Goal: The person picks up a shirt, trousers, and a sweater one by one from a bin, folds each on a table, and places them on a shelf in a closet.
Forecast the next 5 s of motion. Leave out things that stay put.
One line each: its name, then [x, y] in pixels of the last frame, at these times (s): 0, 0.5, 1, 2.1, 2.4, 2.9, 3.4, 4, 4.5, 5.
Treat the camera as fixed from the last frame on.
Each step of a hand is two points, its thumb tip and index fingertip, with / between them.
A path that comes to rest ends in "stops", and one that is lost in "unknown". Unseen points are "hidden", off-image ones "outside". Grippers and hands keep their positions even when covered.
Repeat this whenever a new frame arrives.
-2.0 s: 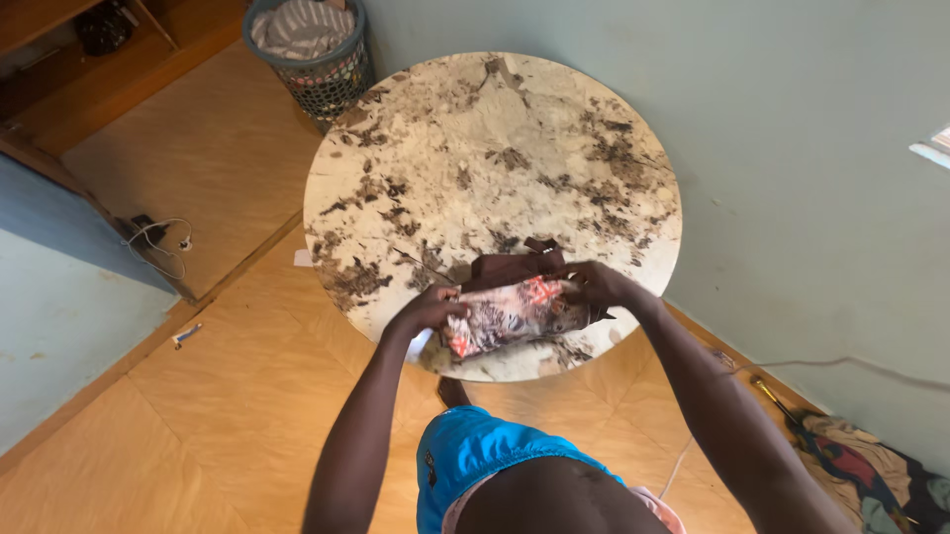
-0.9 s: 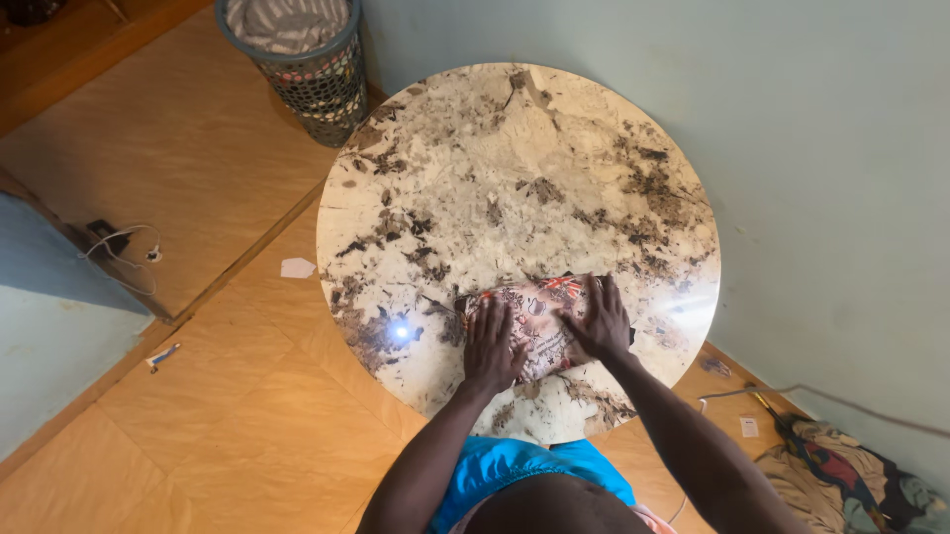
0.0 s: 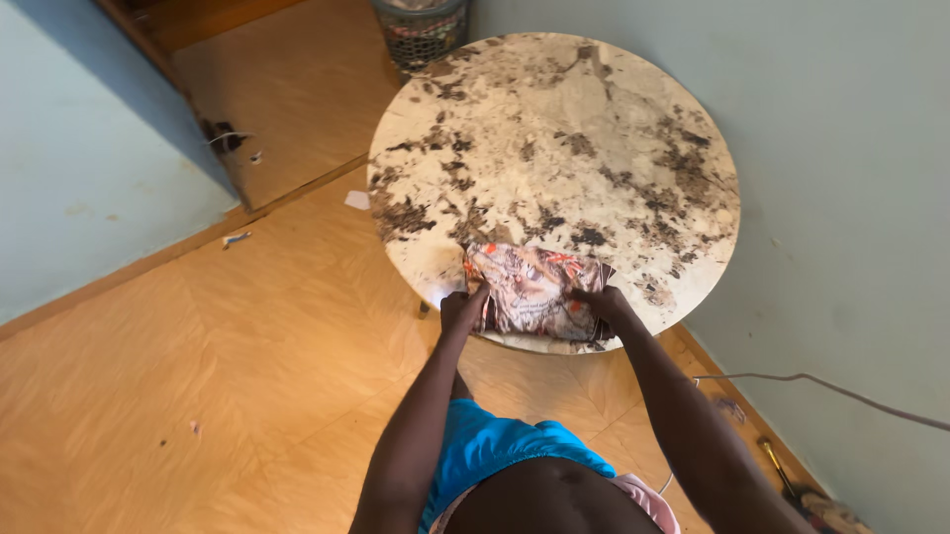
patterned folded garment: [536, 294] [442, 320] [206, 257] outside outside outside outside outside outside outside
left hand: [488, 286]/[473, 308] [408, 315]/[417, 310] [153, 285]/[231, 276] [69, 32]/[153, 45] outside outside outside outside outside outside
right hand: [570, 293]/[589, 309] [503, 309]/[507, 314] [351, 216]/[345, 239] outside/[269, 20] outside outside outside outside outside outside

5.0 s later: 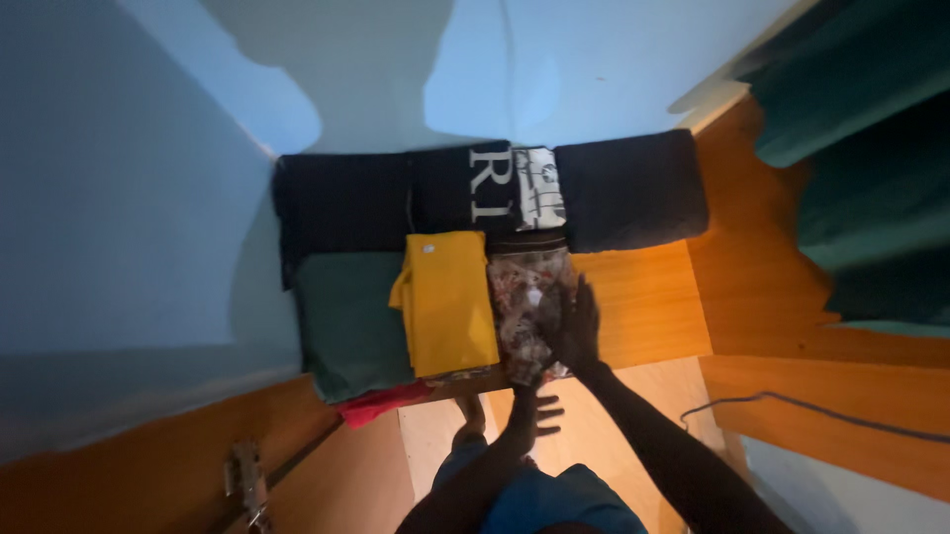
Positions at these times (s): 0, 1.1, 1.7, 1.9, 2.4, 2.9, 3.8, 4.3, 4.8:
patterned folded garment: [531, 309] [404, 325] hidden hidden hidden hidden hidden hidden hidden
left hand: [540, 379]/[548, 383] [752, 373]/[740, 379] outside outside/[892, 525] outside outside outside outside outside
right hand: [533, 319]/[562, 280] [846, 479]/[797, 441] outside outside outside outside outside outside unknown

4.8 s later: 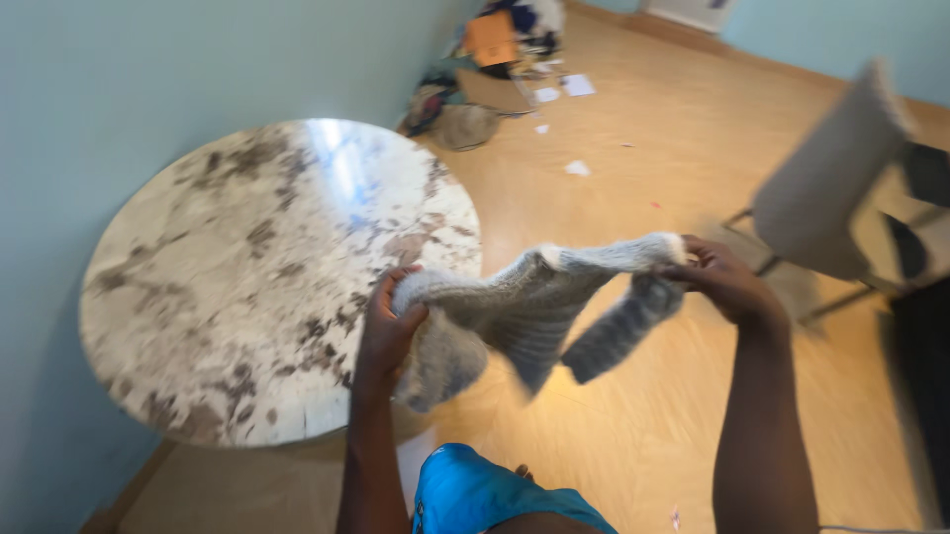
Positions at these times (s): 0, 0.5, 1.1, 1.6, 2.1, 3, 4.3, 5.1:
grey and white striped sweater: [527, 304] [387, 303] [400, 332] [388, 357] [369, 351] [383, 370] [325, 421] [337, 405]
left hand: [424, 306]/[422, 273] [222, 247]/[193, 223] [386, 406]/[340, 404] [270, 414]/[233, 406] [445, 325]/[413, 323] [303, 284]/[282, 312] [342, 181]/[338, 198] [367, 190]/[361, 188]
right hand: [669, 266]/[655, 250] [503, 108]/[490, 106] [399, 351]/[393, 298] [395, 270]/[385, 250] [475, 264]/[465, 256] [399, 208]/[382, 192] [374, 177]/[350, 186] [351, 151]/[354, 169]

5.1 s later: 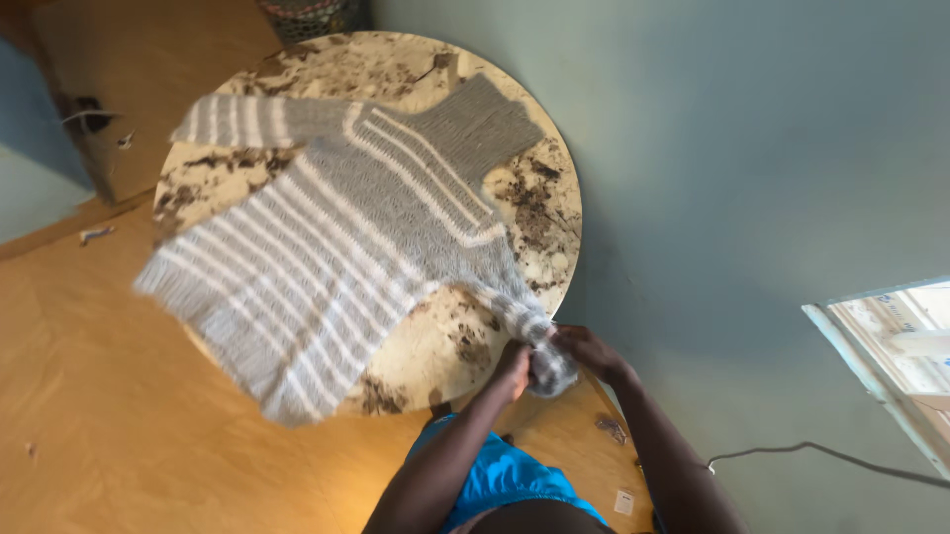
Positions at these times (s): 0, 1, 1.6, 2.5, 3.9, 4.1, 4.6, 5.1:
grey and white striped sweater: [364, 237] [363, 232] [367, 248] [335, 239] [341, 224] [332, 211] [318, 202] [328, 201]
left hand: [533, 343]/[545, 340] [558, 338]/[553, 333] [539, 302]/[526, 281] [430, 212]/[416, 215] [317, 378]/[310, 364] [288, 349]/[285, 340] [242, 348]/[241, 335] [336, 292]/[307, 269]
right hand: [559, 329]/[548, 330] [563, 316]/[562, 300] [594, 287]/[550, 268] [453, 183]/[451, 176] [472, 235]/[458, 234] [465, 204]/[457, 206] [451, 177]/[459, 158] [426, 198]/[464, 165]

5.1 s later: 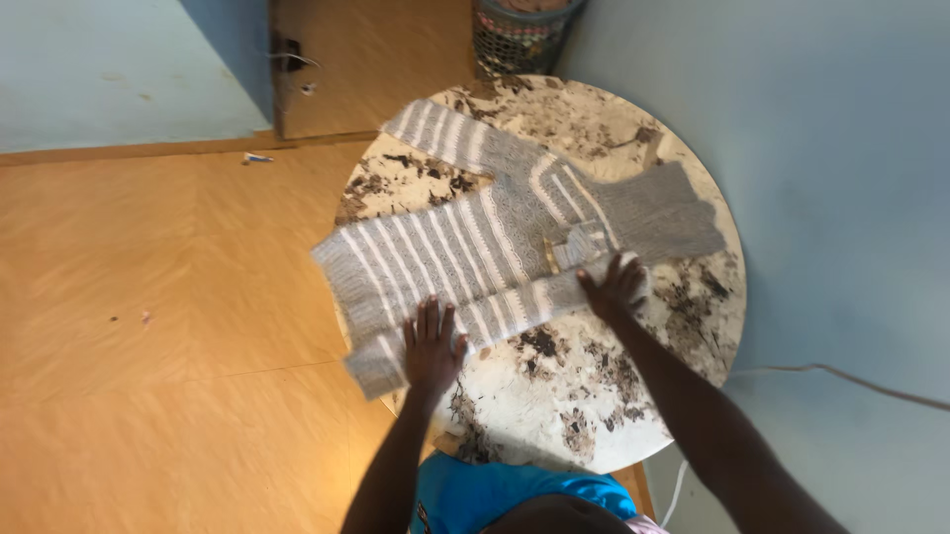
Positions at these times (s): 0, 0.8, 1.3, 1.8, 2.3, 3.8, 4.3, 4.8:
grey and white striped sweater: [497, 249] [522, 275] [499, 282] [496, 274] [499, 275] [533, 269] [535, 299] [555, 371]
left hand: [466, 333]/[448, 300] [434, 343]/[424, 324] [363, 327]/[351, 319] [349, 348]/[356, 351] [273, 241]/[289, 245] [403, 179]/[411, 183] [512, 205]/[543, 219] [550, 293]/[574, 298]
right hand: [576, 271]/[624, 251] [531, 307]/[568, 278] [396, 385]/[415, 343] [413, 371]/[433, 353] [399, 240]/[406, 235] [410, 205]/[412, 200] [519, 235]/[527, 237] [542, 304]/[543, 317]

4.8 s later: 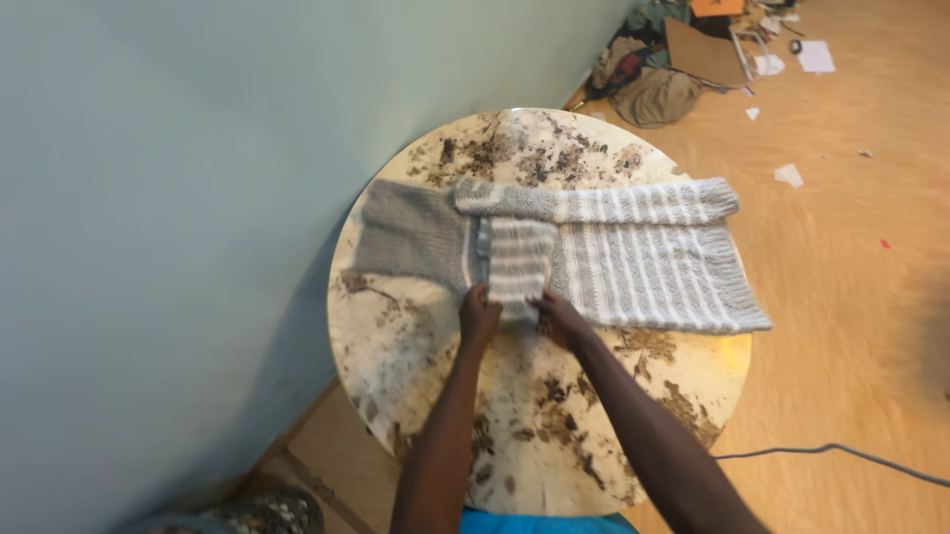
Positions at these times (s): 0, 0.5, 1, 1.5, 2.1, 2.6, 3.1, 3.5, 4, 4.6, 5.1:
grey and white striped sweater: [561, 255] [552, 257] [555, 250] [550, 260] [581, 266] [560, 250] [575, 249] [574, 263] [578, 271] [582, 287] [591, 275]
left hand: [499, 304]/[484, 284] [509, 320]/[491, 300] [489, 242]/[507, 250] [395, 269]/[359, 265] [561, 297]/[545, 251] [550, 293]/[535, 245] [621, 344]/[608, 313] [549, 334]/[549, 328] [554, 312]/[534, 317] [570, 316]/[536, 324] [696, 357]/[661, 327]
right hand: [527, 297]/[525, 293] [534, 313]/[555, 307] [540, 265]/[543, 277] [501, 303]/[516, 276] [581, 325]/[582, 312] [638, 309]/[641, 288] [653, 325]/[642, 291] [688, 323]/[678, 310] [671, 307]/[674, 293] [684, 286]/[658, 273] [684, 250]/[665, 262]

